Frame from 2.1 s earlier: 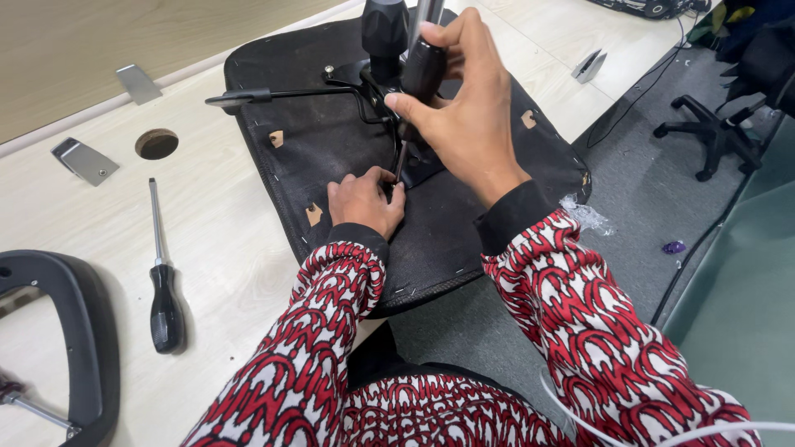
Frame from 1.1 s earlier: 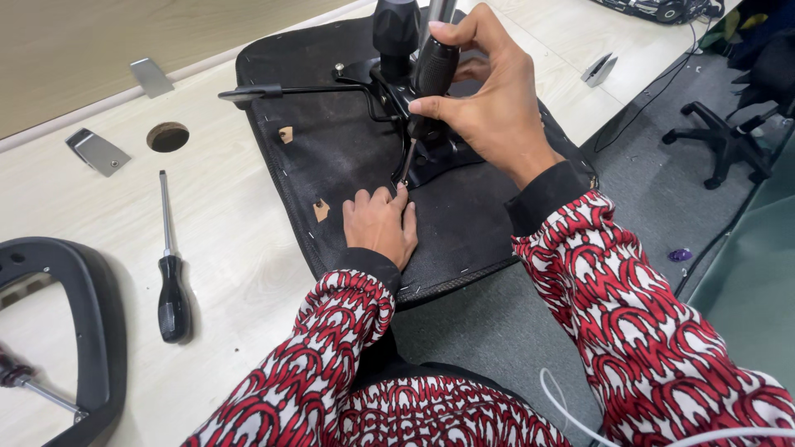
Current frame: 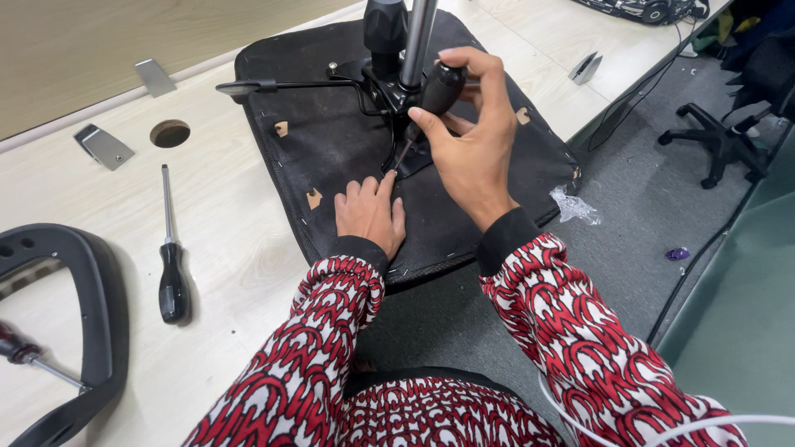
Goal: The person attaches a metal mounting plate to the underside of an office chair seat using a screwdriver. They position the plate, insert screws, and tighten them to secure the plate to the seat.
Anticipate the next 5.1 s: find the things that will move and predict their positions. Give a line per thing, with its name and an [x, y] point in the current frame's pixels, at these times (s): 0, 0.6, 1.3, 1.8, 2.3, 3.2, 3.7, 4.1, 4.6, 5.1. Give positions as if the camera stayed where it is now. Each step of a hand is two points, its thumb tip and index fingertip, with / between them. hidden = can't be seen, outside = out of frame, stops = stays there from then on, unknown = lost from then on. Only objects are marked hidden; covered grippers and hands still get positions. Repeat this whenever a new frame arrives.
black-handled screwdriver: [432, 104] [518, 85] [544, 58] [521, 19] [508, 18] [511, 19] [505, 30] [511, 26] [503, 29] [503, 30]
small metal screw: hidden [451, 117] [451, 117] [477, 114] [550, 61] [553, 71] [554, 70] [556, 67] [557, 60] [552, 62]
left hand: [397, 201]/[391, 174] [368, 200]/[353, 176] [413, 158]/[397, 149] [436, 136]/[422, 137] [448, 124]/[434, 125] [438, 141]/[426, 135] [442, 141]/[423, 138] [442, 146]/[428, 145] stops
right hand: [412, 112]/[447, 58] [493, 93]/[549, 35] [524, 68]/[571, 4] [507, 34]/outside [499, 37]/outside [500, 45]/outside [503, 54]/outside [509, 54]/outside [496, 54]/[490, 1] [493, 55]/[490, 4]

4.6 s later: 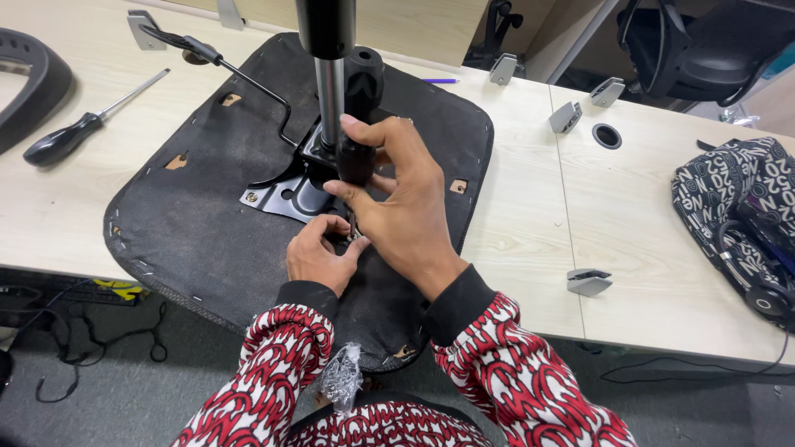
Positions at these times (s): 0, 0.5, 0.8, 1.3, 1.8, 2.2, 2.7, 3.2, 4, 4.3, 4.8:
black-handled screwdriver: [355, 168] [362, 169] [345, 168] [358, 170] [351, 172] [351, 165] [362, 166] [366, 163] [356, 172] [333, 173] [351, 167]
small metal screw: [352, 238] [351, 236] [348, 237] [345, 238] [340, 241] [341, 240] [338, 240] stops
right hand: [329, 185]/[345, 130] [331, 185]/[353, 134] [328, 193]/[340, 141] [328, 181]/[354, 138] [321, 182]/[342, 141] [321, 183]/[341, 127] [328, 167]/[363, 128] [330, 168]/[371, 127] [319, 170]/[350, 132] [312, 194]/[327, 141] [325, 182]/[353, 137]

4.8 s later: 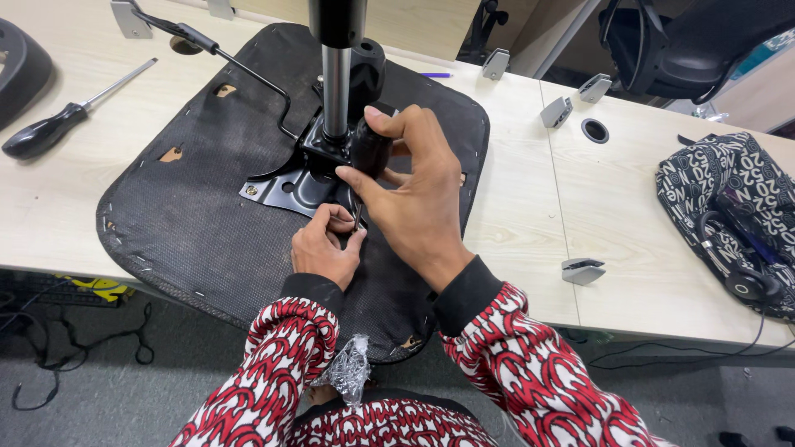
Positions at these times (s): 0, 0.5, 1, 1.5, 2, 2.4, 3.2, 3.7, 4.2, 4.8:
black-handled screwdriver: [369, 156] [380, 160] [379, 156] [363, 155] [373, 157] [374, 164] [352, 162] [352, 161] [359, 157] [363, 156]
right hand: [342, 171]/[372, 126] [352, 167]/[384, 127] [349, 171]/[370, 109] [338, 181]/[352, 113] [339, 160]/[365, 109] [339, 164]/[366, 118] [332, 181]/[346, 124] [331, 180]/[344, 117] [321, 170]/[348, 114] [335, 167]/[356, 112]

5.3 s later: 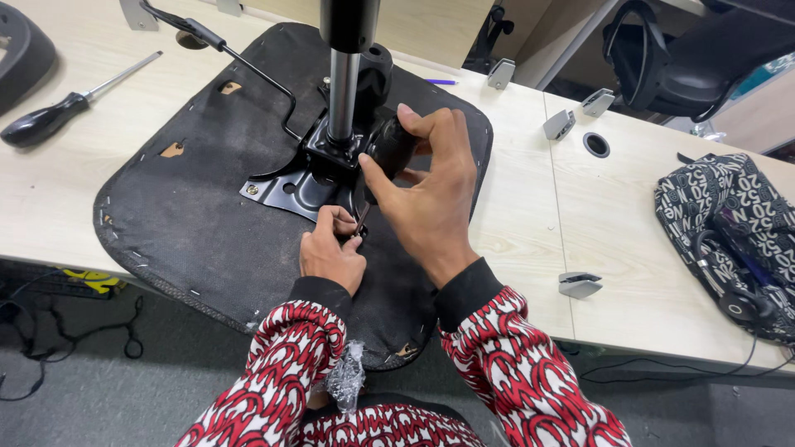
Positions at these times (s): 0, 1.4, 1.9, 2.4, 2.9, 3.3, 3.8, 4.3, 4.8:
black-handled screwdriver: [388, 154] [376, 157] [391, 160] [366, 155] [357, 155] [358, 155] [371, 168] [373, 165] [378, 183]
right hand: [362, 159]/[396, 118] [347, 175]/[374, 125] [366, 179]/[395, 126] [340, 177]/[357, 122] [328, 176]/[344, 116] [341, 185]/[348, 116] [343, 188]/[368, 128] [343, 179]/[366, 125] [369, 106]/[372, 148]

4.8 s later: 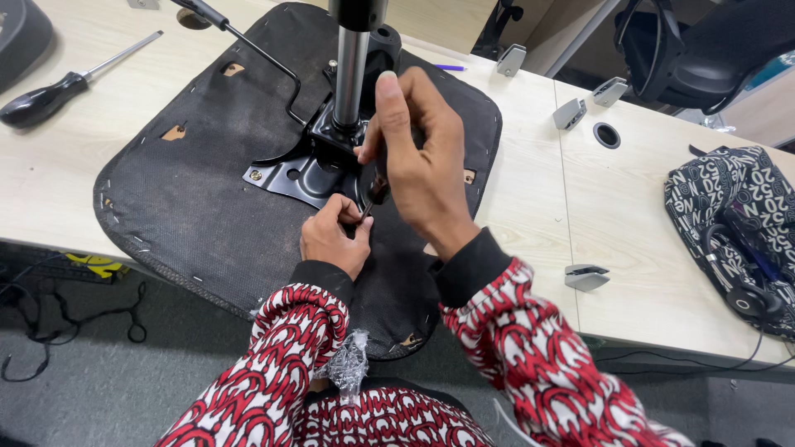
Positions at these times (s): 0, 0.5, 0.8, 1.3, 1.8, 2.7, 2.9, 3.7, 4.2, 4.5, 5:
black-handled screwdriver: [385, 168] [386, 156] [350, 164] [388, 151] [378, 154] [392, 142] [374, 148] [379, 147] [390, 138] [366, 156] [398, 153]
right hand: [379, 87]/[379, 131] [393, 84]/[359, 141] [327, 88]/[332, 154] [416, 56]/[382, 111] [382, 52]/[388, 113] [392, 74]/[367, 129] [370, 69]/[358, 115] [385, 63]/[367, 110] [420, 66]/[377, 113] [342, 76]/[341, 143] [437, 56]/[405, 111]

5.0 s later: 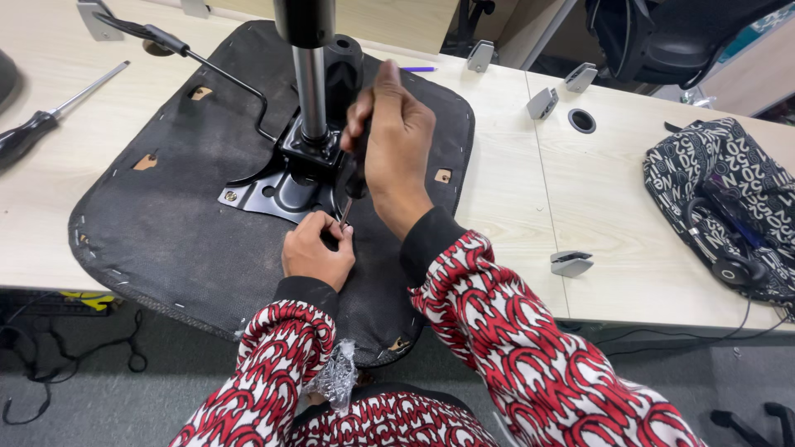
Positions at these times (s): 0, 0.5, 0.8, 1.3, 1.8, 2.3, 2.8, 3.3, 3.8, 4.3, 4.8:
black-handled screwdriver: [361, 161] [366, 160] [323, 162] [376, 156] [336, 136] [363, 148] [355, 153] [342, 148] [333, 144] [337, 150] [336, 165]
left hand: [346, 228]/[333, 238] [347, 228]/[332, 237] [348, 226]/[330, 240] [350, 228]/[336, 234] [349, 227]/[331, 225] stops
right hand: [387, 63]/[363, 119] [382, 67]/[351, 118] [298, 74]/[301, 140] [397, 64]/[367, 119] [317, 77]/[300, 123] [324, 140]/[354, 104] [320, 160]/[353, 108] [319, 162]/[336, 104] [308, 167]/[320, 106] [315, 173]/[330, 117] [308, 183]/[323, 130]

